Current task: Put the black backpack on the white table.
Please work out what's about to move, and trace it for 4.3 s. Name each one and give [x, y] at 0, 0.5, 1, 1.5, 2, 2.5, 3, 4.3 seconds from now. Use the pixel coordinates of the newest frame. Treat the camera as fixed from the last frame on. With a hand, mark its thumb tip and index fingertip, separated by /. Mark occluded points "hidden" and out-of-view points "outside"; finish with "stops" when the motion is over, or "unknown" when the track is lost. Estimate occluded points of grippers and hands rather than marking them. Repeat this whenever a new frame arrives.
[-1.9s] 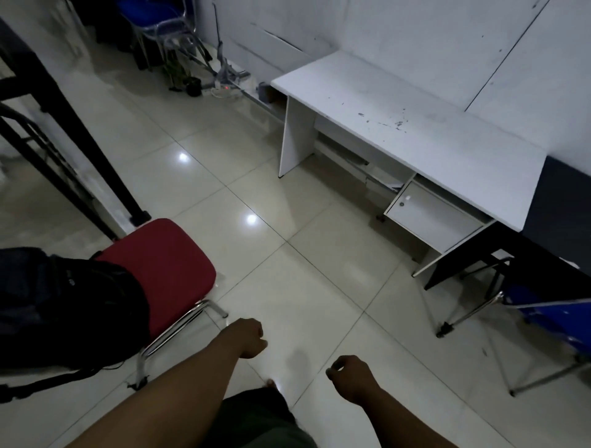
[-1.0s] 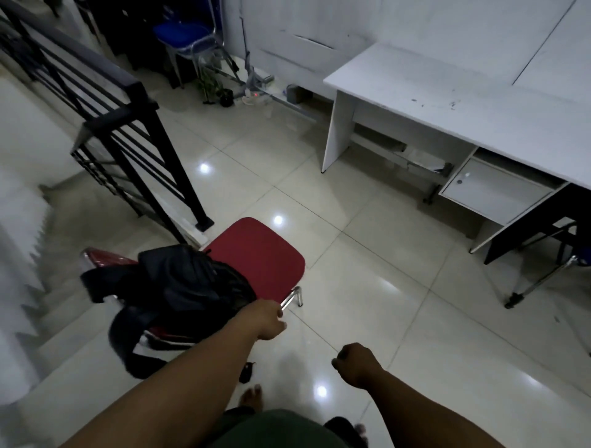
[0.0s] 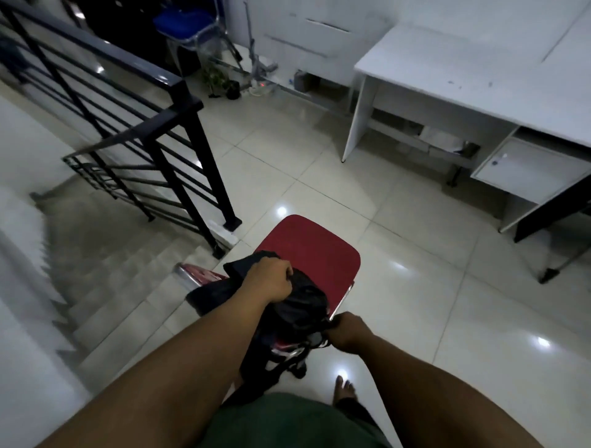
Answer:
black backpack: [291, 309] [278, 298] [275, 291] [274, 292] [267, 289] [272, 282] [289, 288] [441, 275]
left hand: [287, 279]/[293, 276] [238, 271]/[226, 256] [238, 276]/[233, 267] [245, 283]/[237, 269] [235, 263]/[233, 245] [248, 230]/[237, 224] [267, 249]/[283, 239] [482, 224]/[478, 219]
right hand: [324, 330]/[331, 339] [295, 328]/[287, 340] [255, 311]/[271, 322] [269, 320]/[279, 323] [276, 285]/[288, 281] [277, 265]/[293, 265] [305, 271]/[316, 274] [459, 257]/[485, 235]

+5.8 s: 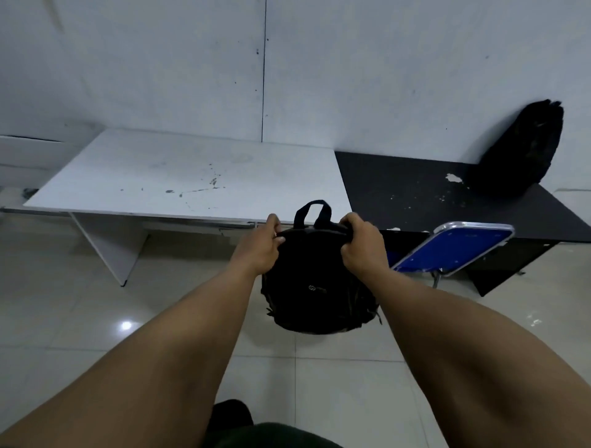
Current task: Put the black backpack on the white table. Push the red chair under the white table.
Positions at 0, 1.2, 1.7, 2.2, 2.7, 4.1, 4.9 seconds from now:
black backpack: [316, 279] [323, 150] [320, 138] [314, 134] [311, 139] [306, 128] [306, 128]
left hand: [281, 235]/[277, 232] [306, 70]/[308, 68] [305, 69]/[307, 62] [300, 61]/[303, 55] [297, 66]/[299, 62] [309, 106]/[306, 109] [251, 229]/[248, 234]
right hand: [352, 245]/[340, 228] [360, 89]/[352, 76] [351, 78]/[342, 70] [341, 72]/[335, 67] [333, 77]/[328, 73] [314, 118]/[317, 121] [294, 239]/[295, 240]

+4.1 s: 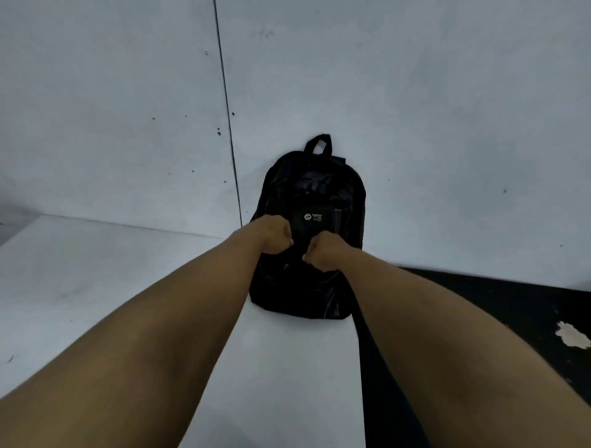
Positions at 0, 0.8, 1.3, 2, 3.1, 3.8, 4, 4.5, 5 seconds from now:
left hand: [292, 243]/[288, 243] outside outside outside unknown
right hand: [303, 259]/[312, 258] outside outside outside unknown

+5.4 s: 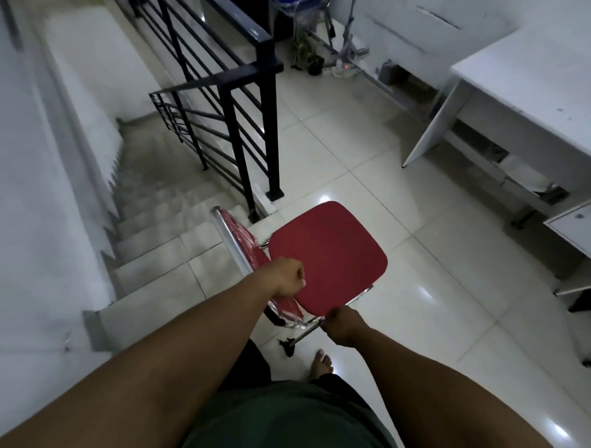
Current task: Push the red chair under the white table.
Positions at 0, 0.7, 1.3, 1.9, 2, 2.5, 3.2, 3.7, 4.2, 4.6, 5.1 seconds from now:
red chair: [316, 260] [316, 260] [318, 261] [321, 259] [323, 258] [330, 255] [347, 246] [361, 238] [381, 228] [391, 224] [399, 221]
left hand: [304, 281]/[302, 279] [256, 265]/[254, 256] [226, 239]/[254, 248] [239, 234]/[261, 238] [242, 233]/[264, 236] [260, 227]/[281, 231] [285, 210]/[302, 215] [308, 200]/[325, 205] [341, 183]/[356, 188] [362, 179]/[377, 183] [378, 175]/[392, 178]
right hand: [325, 324]/[328, 331] [281, 275]/[284, 281] [237, 274]/[260, 269] [261, 266]/[267, 266] [266, 267]/[269, 264] [277, 257]/[284, 260] [299, 238]/[309, 243] [324, 223]/[335, 229] [355, 205]/[366, 211] [379, 199]/[389, 204] [395, 194]/[405, 197]

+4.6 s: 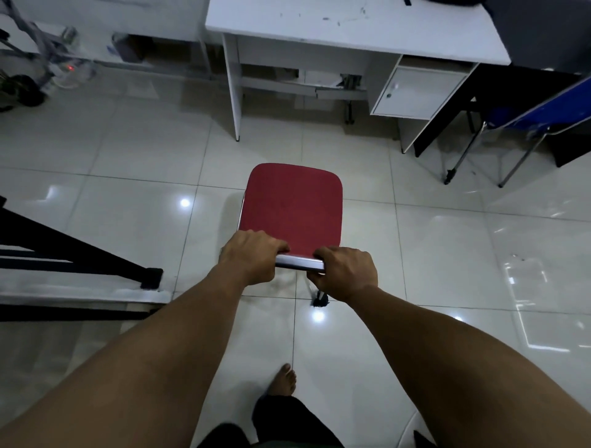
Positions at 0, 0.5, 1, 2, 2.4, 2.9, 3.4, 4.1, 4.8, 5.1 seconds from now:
red chair: [292, 220] [298, 201] [303, 164] [311, 98] [324, 69] [331, 48] [327, 29] [327, 16] [330, 16] [336, 15]
left hand: [272, 262]/[287, 248] [281, 241]/[294, 228] [285, 202]/[297, 191] [298, 133]/[308, 127] [311, 102]/[320, 95] [318, 80]/[325, 73] [319, 57]/[325, 51] [319, 34]/[325, 30] [317, 24]/[324, 22] [318, 23]/[325, 20]
right hand: [309, 270]/[320, 262] [317, 248]/[325, 240] [317, 209]/[326, 204] [325, 136]/[335, 135] [336, 105]/[344, 105] [342, 84]/[349, 84] [341, 60]/[346, 60] [340, 37]/[344, 37] [339, 25]/[342, 24] [341, 26]/[343, 25]

